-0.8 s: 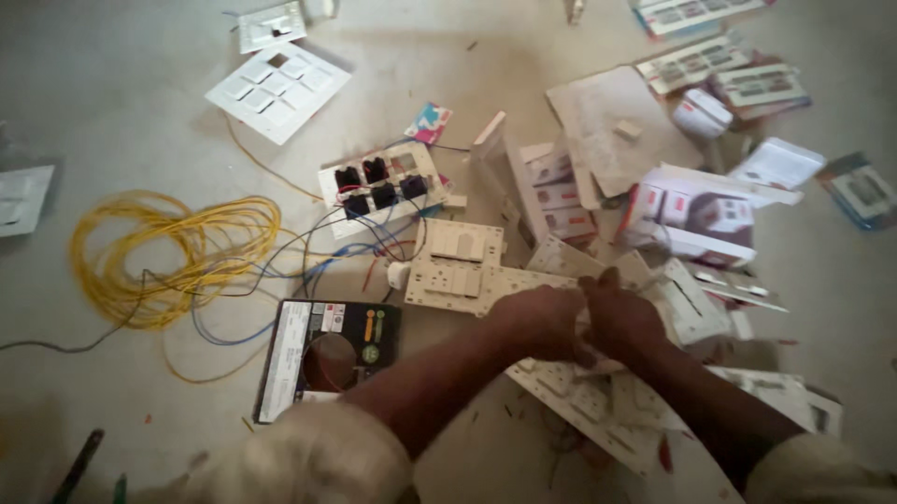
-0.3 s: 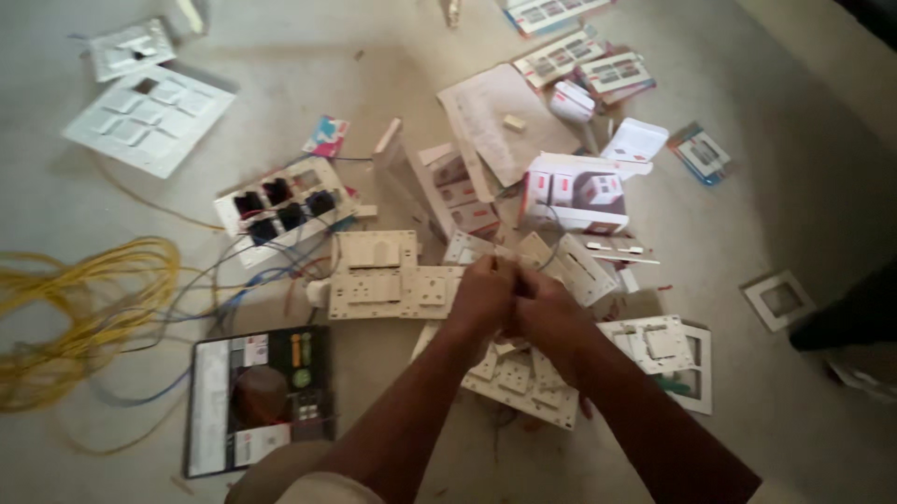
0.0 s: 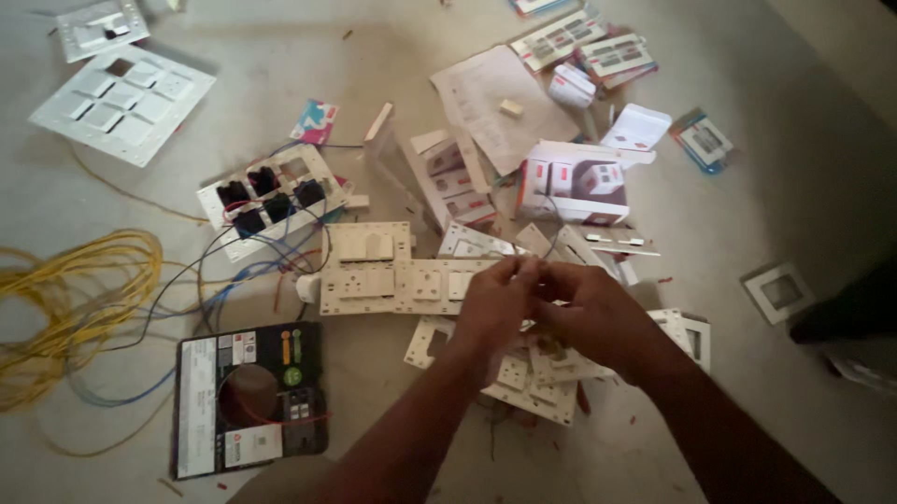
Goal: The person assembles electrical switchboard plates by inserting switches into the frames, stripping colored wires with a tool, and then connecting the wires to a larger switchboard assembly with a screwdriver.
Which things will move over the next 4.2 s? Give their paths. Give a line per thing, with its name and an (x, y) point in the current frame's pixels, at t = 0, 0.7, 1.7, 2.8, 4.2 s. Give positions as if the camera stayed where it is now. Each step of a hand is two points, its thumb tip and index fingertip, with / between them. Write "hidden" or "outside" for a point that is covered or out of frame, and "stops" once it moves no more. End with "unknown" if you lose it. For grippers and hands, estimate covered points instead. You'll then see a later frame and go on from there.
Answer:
yellow-handled screwdriver: (547, 333) hidden (526, 303) (552, 273) (571, 267)
left hand: (527, 260)/(544, 272) (513, 248)/(534, 282) (528, 275)/(543, 254) (561, 292)/(557, 276) (551, 269)/(530, 265)
right hand: (525, 302)/(514, 290) (514, 289)/(515, 281) (526, 273)/(518, 247) (528, 259)/(520, 256) (546, 245)/(537, 248)

